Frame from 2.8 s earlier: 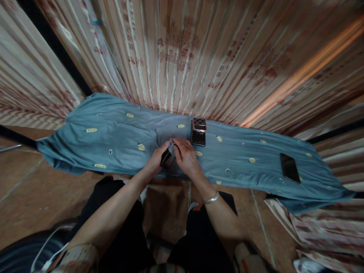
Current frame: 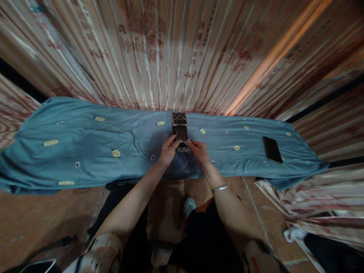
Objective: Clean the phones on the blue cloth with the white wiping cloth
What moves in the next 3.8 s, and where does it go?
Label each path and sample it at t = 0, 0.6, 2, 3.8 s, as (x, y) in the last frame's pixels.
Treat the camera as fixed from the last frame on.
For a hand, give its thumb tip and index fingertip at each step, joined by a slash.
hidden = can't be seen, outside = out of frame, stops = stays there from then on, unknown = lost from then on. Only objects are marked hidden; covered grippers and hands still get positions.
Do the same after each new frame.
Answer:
white wiping cloth: (183, 150) (183, 150) (155, 158) (155, 156)
left hand: (180, 141)/(178, 135) (180, 140)/(178, 136) (154, 154)/(154, 148) (155, 150)/(149, 136)
right hand: (184, 139)/(188, 148) (192, 141)/(193, 147) (171, 153)/(168, 154) (265, 150)/(278, 152)

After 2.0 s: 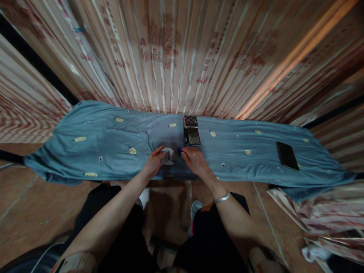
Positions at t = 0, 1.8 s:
left hand: (167, 152)/(167, 147) (168, 149)/(162, 136)
right hand: (182, 153)/(179, 153) (279, 155)/(293, 158)

